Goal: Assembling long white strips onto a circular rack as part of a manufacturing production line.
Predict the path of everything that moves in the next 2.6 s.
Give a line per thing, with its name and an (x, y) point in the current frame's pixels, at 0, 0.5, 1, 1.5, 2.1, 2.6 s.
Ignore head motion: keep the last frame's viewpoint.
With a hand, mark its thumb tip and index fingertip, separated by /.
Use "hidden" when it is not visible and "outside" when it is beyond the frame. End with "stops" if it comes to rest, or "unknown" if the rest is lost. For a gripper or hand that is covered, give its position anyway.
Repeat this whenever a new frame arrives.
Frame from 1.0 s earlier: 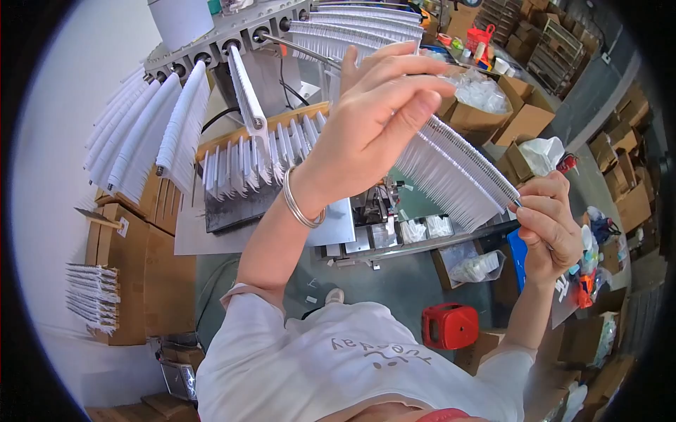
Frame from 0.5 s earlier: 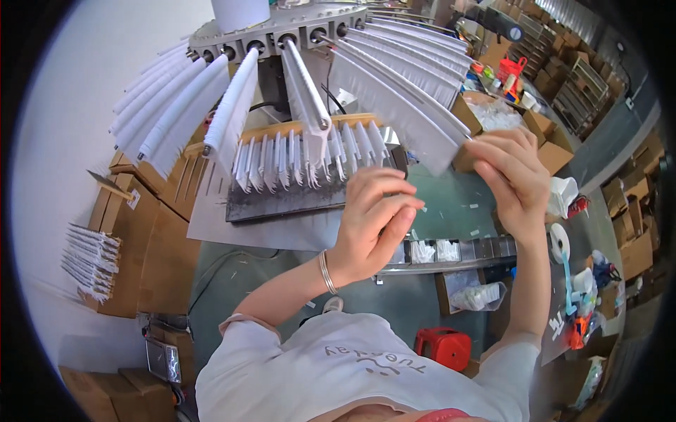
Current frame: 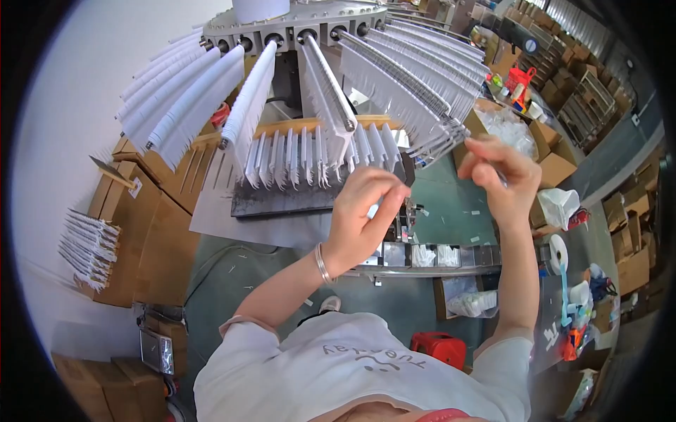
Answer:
long thin metal rod: (410, 87) (504, 196) (497, 224) (364, 253) hidden hidden
small bunch of white strips: (438, 146) (523, 276) (515, 288) (408, 279) (310, 196) hidden
left hand: (398, 192)/(402, 192) (437, 133)/(425, 133) (484, 245)/(476, 226) (417, 293)/(422, 282) (303, 203)/(313, 210) (353, 300)/(350, 304)
right hand: (477, 170)/(472, 145) (560, 345)/(551, 288) (561, 308)/(547, 295) (430, 296)/(427, 288) (325, 214)/(323, 205) (408, 310)/(413, 300)

